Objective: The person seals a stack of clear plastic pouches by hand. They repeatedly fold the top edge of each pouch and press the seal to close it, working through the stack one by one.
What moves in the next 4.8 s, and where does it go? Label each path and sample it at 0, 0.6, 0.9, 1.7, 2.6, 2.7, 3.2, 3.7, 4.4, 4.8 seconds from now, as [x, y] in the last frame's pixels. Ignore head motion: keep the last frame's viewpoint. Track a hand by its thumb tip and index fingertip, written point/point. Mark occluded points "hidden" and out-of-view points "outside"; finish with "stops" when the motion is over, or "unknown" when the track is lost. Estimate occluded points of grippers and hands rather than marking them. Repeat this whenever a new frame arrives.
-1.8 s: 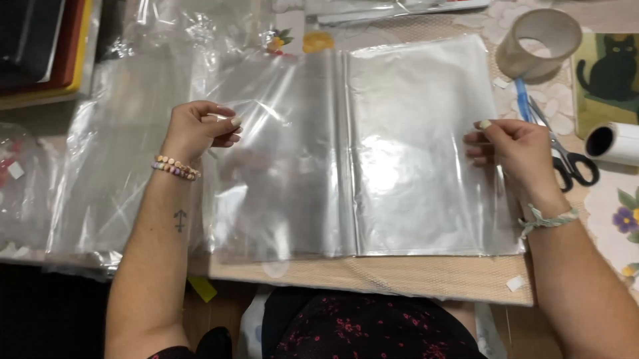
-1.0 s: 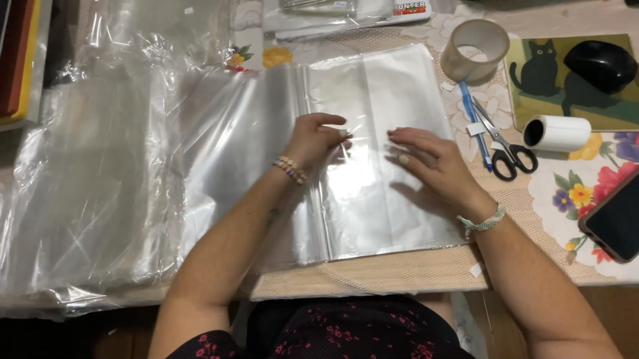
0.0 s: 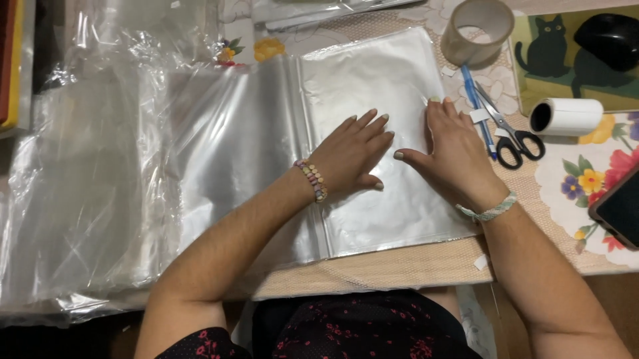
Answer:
clear plastic pouch: [381, 148] [376, 148] [362, 152] [291, 161] [241, 167] [243, 163] [243, 163] [243, 163] [243, 163] hidden
clear plastic pouch: hidden hidden hidden hidden [382, 144] [380, 144] [368, 148] [360, 147] [352, 151] [249, 164]
left hand: [386, 187]/[395, 132] [395, 168]/[391, 122] [389, 115]/[368, 111] [293, 130]/[287, 126] [182, 171]/[157, 172] [210, 161]/[189, 149] [404, 122]/[377, 115] [400, 129]/[395, 126] [366, 126]/[356, 119] [196, 141]/[195, 144]
right hand: [397, 151]/[429, 106] [396, 169]/[408, 97] [402, 162]/[418, 85] [408, 142]/[440, 89] [401, 157]/[430, 95] [400, 159]/[423, 101] [402, 164]/[423, 90] [401, 158]/[425, 93] [411, 135]/[429, 88] [393, 156]/[413, 102]

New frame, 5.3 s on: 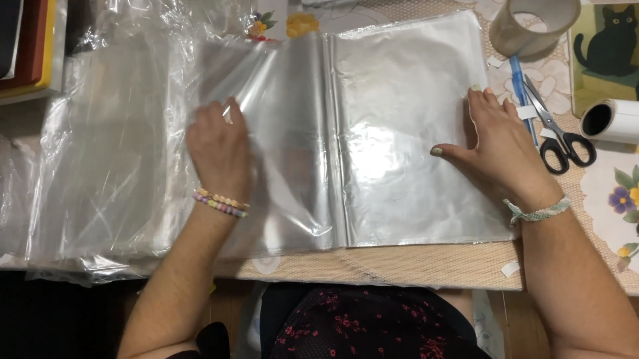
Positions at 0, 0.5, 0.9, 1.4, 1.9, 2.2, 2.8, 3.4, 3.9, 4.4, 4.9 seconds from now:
clear plastic pouch: [417, 135] [409, 133] [399, 136] [378, 139] [364, 137] [371, 137] [272, 147] [266, 143] [266, 143] hidden hidden
clear plastic pouch: hidden hidden hidden hidden hidden hidden [412, 136] [412, 136] [411, 139] [289, 141] [263, 150]
left hand: [222, 127]/[229, 101] [341, 195]/[334, 166] [396, 152]/[390, 134] [389, 127]/[379, 119] [362, 113]/[358, 114] [382, 125]/[360, 110] [234, 132]/[227, 114] [350, 194]/[334, 162] [415, 228]/[437, 217] [266, 218]/[271, 226] [223, 239]/[230, 274]
right hand: [434, 150]/[470, 91] [431, 149]/[470, 81] [466, 160]/[459, 89] [414, 167]/[446, 88] [403, 188]/[405, 122] [403, 188]/[407, 121] [420, 176]/[428, 116] [498, 248]/[470, 207] [488, 231]/[503, 230] [484, 250]/[470, 208] [495, 242]/[506, 238]

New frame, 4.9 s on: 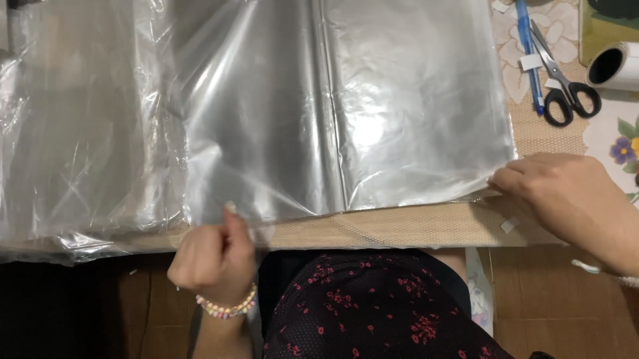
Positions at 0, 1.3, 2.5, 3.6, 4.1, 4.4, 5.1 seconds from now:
clear plastic pouch: [417, 98] [404, 102] [366, 98] [256, 107] [256, 107] hidden hidden
clear plastic pouch: hidden hidden [445, 86] [416, 90] [394, 99] [262, 105] [256, 110]
left hand: [220, 206]/[230, 243] [352, 133]/[355, 134] [366, 133]/[364, 127] [391, 190]/[375, 170] [372, 151]/[367, 146] [232, 197]/[234, 191] [446, 217]/[431, 175]
right hand: [500, 199]/[511, 194] [458, 152]/[526, 83] [395, 202]/[419, 170] [494, 189]/[503, 183] [498, 180]/[500, 113] [493, 203]/[474, 170] [494, 170]/[488, 170]

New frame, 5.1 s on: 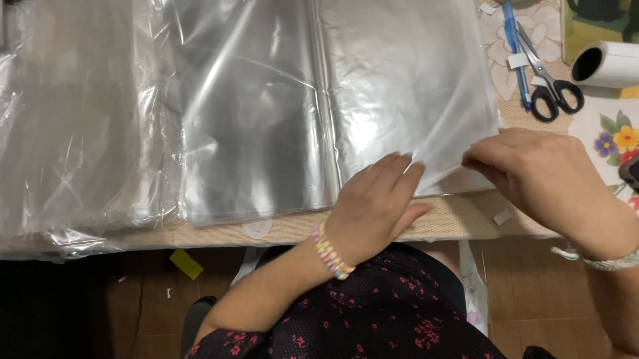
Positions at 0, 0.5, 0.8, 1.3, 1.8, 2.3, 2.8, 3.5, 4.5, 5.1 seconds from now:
clear plastic pouch: [407, 92] [402, 96] [317, 98] [249, 105] [249, 105] [249, 105] [249, 105] hidden hidden hidden
clear plastic pouch: hidden hidden [417, 92] [404, 93] [401, 91] [403, 91] [394, 94] [241, 108] [216, 119] hidden
clear plastic pouch: hidden hidden hidden hidden hidden hidden hidden [409, 90] [341, 92] [252, 116]
left hand: [436, 209]/[420, 169] [433, 158]/[414, 161] [304, 147]/[308, 153] [182, 218]/[160, 198] [439, 160]/[437, 141] [423, 147]/[421, 104] [354, 126]/[360, 115] [203, 199]/[199, 185] [200, 213]/[205, 235] [196, 214]/[196, 203]
right hand: [480, 165]/[474, 165] [467, 155]/[511, 75] [487, 164]/[478, 123] [509, 151]/[493, 141] [446, 124]/[460, 121] [502, 123]/[444, 113] [497, 123]/[454, 113] [484, 155]/[488, 148] [283, 156]/[305, 172] [399, 175]/[381, 140]

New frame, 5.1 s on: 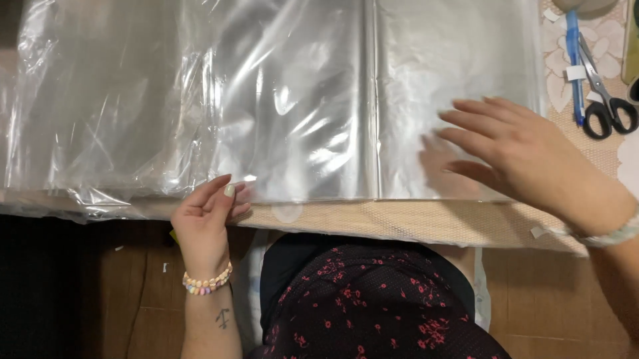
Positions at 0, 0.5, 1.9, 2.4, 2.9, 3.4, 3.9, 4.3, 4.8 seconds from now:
clear plastic pouch: [459, 92] [464, 97] [293, 95] [312, 102] hidden hidden hidden hidden hidden
clear plastic pouch: hidden hidden [460, 96] [468, 101] [342, 92] [308, 85] [308, 85] hidden hidden
clear plastic pouch: hidden hidden hidden hidden [467, 94] [459, 83] [459, 80] [309, 83] [305, 80]
left hand: [230, 189]/[230, 178] [238, 182]/[225, 172] [250, 185]/[256, 194] [473, 197]/[462, 148] [305, 130]/[290, 124] [283, 186]/[270, 167] [465, 146]/[471, 140] [263, 184]/[268, 193] [249, 195]/[248, 224]
right hand: [450, 173]/[436, 135] [552, 188]/[527, 184] [532, 178]/[548, 181] [496, 154]/[500, 152] [515, 189]/[503, 138] [546, 187]/[539, 196] [503, 152]/[491, 140] [472, 203]/[483, 189] [414, 309]/[469, 310]

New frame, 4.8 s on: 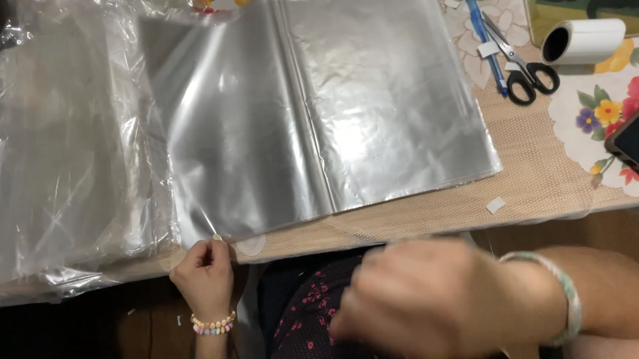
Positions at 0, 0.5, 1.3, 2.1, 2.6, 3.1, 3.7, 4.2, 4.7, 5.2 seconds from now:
clear plastic pouch: [389, 92] [381, 92] [377, 89] [233, 123] [230, 130] [230, 130] hidden hidden hidden hidden
clear plastic pouch: hidden hidden hidden [379, 92] [371, 90] [346, 103] [232, 125] hidden hidden hidden
clear plastic pouch: hidden hidden hidden hidden hidden hidden [369, 90] [254, 127] [277, 124] [242, 126]
left hand: [212, 240]/[216, 268] [240, 238]/[248, 248] [423, 153]/[391, 163] [208, 226]/[214, 233] [427, 152]/[413, 115] [339, 122]/[329, 130] [143, 218]/[152, 230] [156, 91]/[233, 102] [272, 120]/[250, 99] [287, 188]/[265, 147]
right hand: [328, 329]/[386, 317] [500, 184]/[463, 166] [457, 143]/[480, 52] [480, 132]/[463, 124] [445, 115]/[451, 106] [452, 134]/[432, 54] [400, 110]/[398, 102] [264, 214]/[234, 209] [378, 192]/[368, 135] [338, 192]/[321, 138]

